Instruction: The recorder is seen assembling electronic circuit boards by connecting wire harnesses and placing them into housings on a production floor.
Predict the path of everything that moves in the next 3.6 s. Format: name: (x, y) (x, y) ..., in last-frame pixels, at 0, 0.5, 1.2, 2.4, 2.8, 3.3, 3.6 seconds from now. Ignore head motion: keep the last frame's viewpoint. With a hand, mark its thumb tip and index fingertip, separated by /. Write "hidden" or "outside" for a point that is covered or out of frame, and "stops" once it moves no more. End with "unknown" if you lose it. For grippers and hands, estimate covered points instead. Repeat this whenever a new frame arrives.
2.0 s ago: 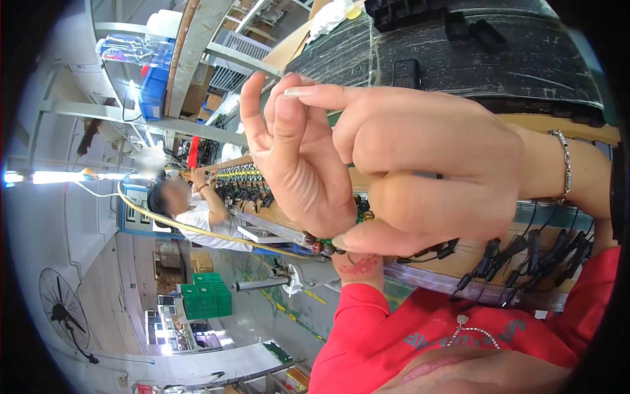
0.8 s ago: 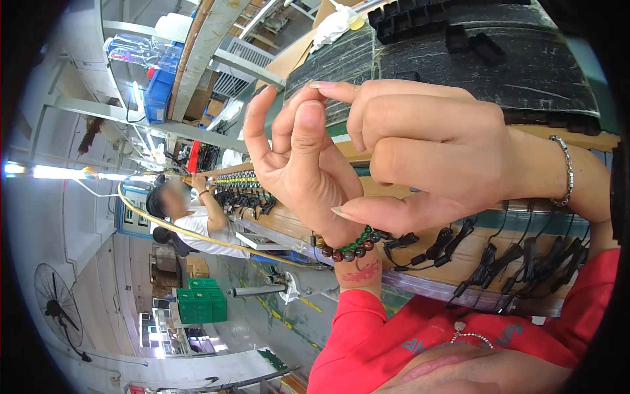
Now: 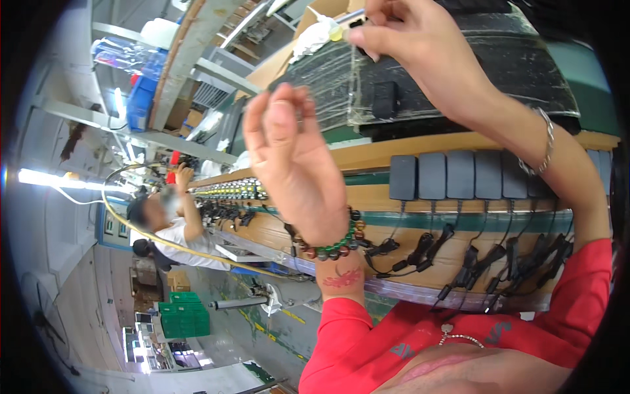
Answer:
left hand: (274, 115)/(260, 96) (245, 128)/(239, 100) (279, 109)/(254, 82) (307, 104)/(306, 82) (297, 98)/(310, 83) (325, 109)/(308, 93) (185, 360)/(166, 336)
right hand: (348, 32)/(367, 26) (369, 11)/(357, 16) (377, 55)/(350, 35) (340, 84)/(324, 79) (333, 77)/(325, 79) unknown

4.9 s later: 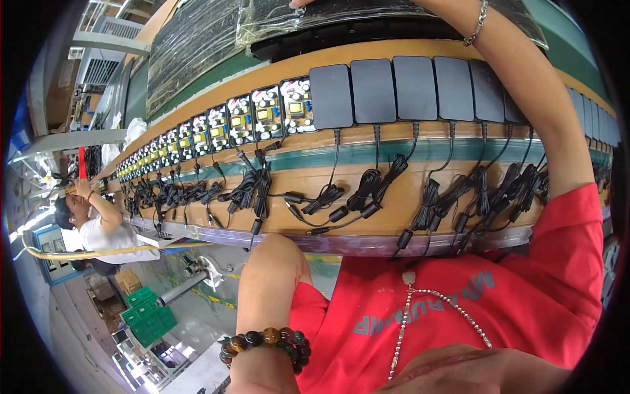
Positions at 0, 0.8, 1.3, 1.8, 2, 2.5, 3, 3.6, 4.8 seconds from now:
black plastic adapter cover: hidden (267, 90) (264, 94) (256, 65) (261, 70) (274, 82) (288, 97) (304, 85) (371, 111)
adapter circuit board in housing with cord: (297, 105) (297, 105) (291, 123) (289, 122) (287, 124) (285, 126) (301, 123) (306, 117) hidden
right hand: (300, 6)/outside (277, 110)/(255, 72) (280, 109)/(251, 77) (275, 107)/(251, 80) (274, 110)/(254, 84) (255, 107)/(247, 92) (300, 118)/(324, 88) (325, 109)/(295, 60) (273, 105)/(288, 63)

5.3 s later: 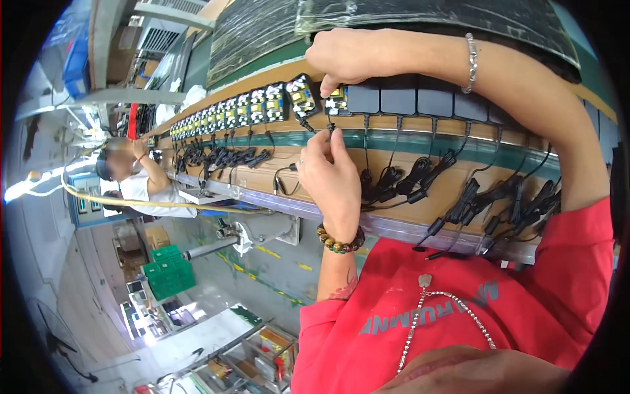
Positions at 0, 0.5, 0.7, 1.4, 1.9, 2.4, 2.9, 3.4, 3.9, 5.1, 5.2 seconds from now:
adapter circuit board in housing with cord: (337, 98) (383, 100) (386, 102) (378, 106) (380, 106) (387, 101) (399, 102) stops
adapter circuit board in housing with cord: (302, 97) (313, 101) (313, 101) (313, 101) (313, 101) (326, 100) (356, 99) (359, 111) (358, 116) (368, 101) (368, 100)
adapter circuit board in housing with cord: (276, 102) (276, 102) (276, 102) (276, 102) (276, 102) (276, 102) (276, 102) (276, 102) (276, 102) (267, 112) (268, 112)
left hand: (336, 134)/(330, 135) (373, 122)/(381, 136) (377, 122)/(387, 141) (373, 120)/(380, 145) (379, 120)/(381, 146) (340, 115)/(316, 115) (362, 132)/(348, 135) (334, 131)/(351, 130) (352, 123)/(366, 146) (225, 123)/(215, 121) (226, 122)/(216, 119)
right hand: (326, 95)/(343, 69) (375, 100)/(394, 79) (367, 92)/(382, 77) (356, 95)/(368, 80) (358, 98)/(368, 80) (374, 94)/(384, 71) (358, 99)/(369, 76) (351, 100)/(370, 87) (350, 104)/(371, 89) (360, 97)/(366, 70) (359, 97)/(366, 69)

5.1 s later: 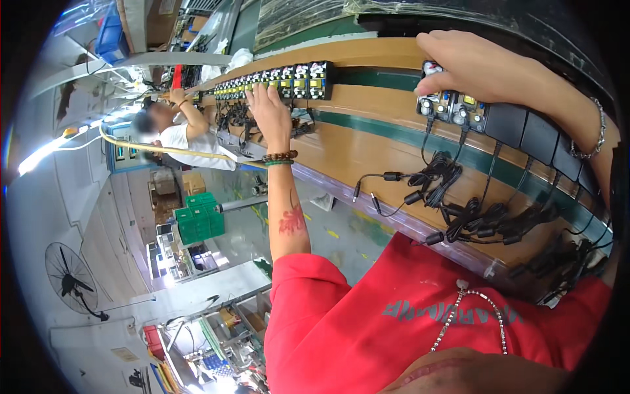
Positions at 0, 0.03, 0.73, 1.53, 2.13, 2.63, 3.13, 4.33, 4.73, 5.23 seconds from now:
adapter circuit board in housing with cord: (434, 94) (435, 93) (440, 105) stops
adapter circuit board in housing with cord: (319, 81) (320, 80) (406, 82) (408, 86) (406, 91) (409, 95) stops
adapter circuit board in housing with cord: (301, 81) (302, 80) (376, 79) (380, 79) (380, 79) (380, 79) (380, 79) (378, 79) (376, 80) (378, 91)
adapter circuit board in housing with cord: (286, 82) (287, 81) (350, 77) (353, 75) stops
adapter circuit board in housing with cord: (275, 80) (276, 79) (328, 75) stops
adapter circuit board in housing with cord: (264, 79) (265, 78) (311, 72) stops
left hand: (270, 88)/(261, 83) (272, 86)/(262, 82) (327, 90)/(311, 78) (376, 124)/(389, 121) (392, 114)/(405, 133) (390, 108)/(397, 138) (370, 116)/(366, 123) (363, 106)/(379, 126) (366, 101)/(376, 128) (337, 115)/(327, 109)
right hand: (426, 87)/(437, 56) (425, 87)/(437, 56) (402, 70)/(432, 53) (413, 92)/(455, 73) (391, 84)/(413, 75) (405, 98)/(416, 81) (412, 85)/(388, 74) (412, 100)/(405, 88) (393, 83)/(392, 77) (373, 91)/(353, 67)

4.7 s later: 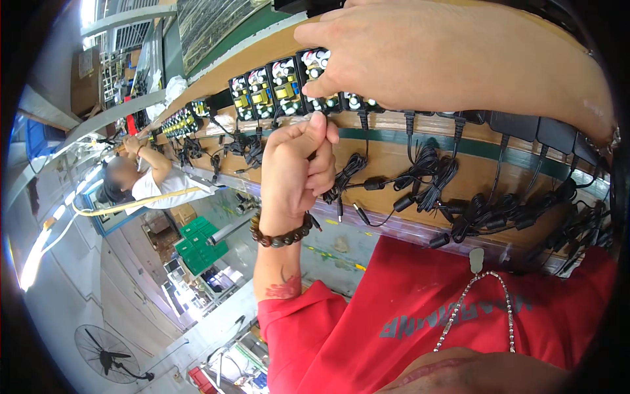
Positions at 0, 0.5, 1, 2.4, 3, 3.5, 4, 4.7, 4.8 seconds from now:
adapter circuit board in housing with cord: (320, 82) (323, 100) stops
adapter circuit board in housing with cord: (287, 87) (294, 83) (299, 79) (287, 87) (297, 101) stops
left hand: (316, 107)/(337, 136) (289, 128)/(276, 125) (298, 126)/(298, 125) (290, 123)/(294, 126) (269, 118)/(284, 117) (267, 112)/(285, 116) (268, 108)/(286, 122) (267, 108)/(283, 122) (267, 109)/(281, 123)
right hand: (342, 78)/(340, 69) (320, 96)/(288, 72) (325, 104)/(297, 78) (320, 100)/(307, 68) (297, 93)/(275, 77) (301, 94)/(280, 76) (295, 95)/(272, 77) (295, 92)/(281, 76) (292, 94)/(278, 79)

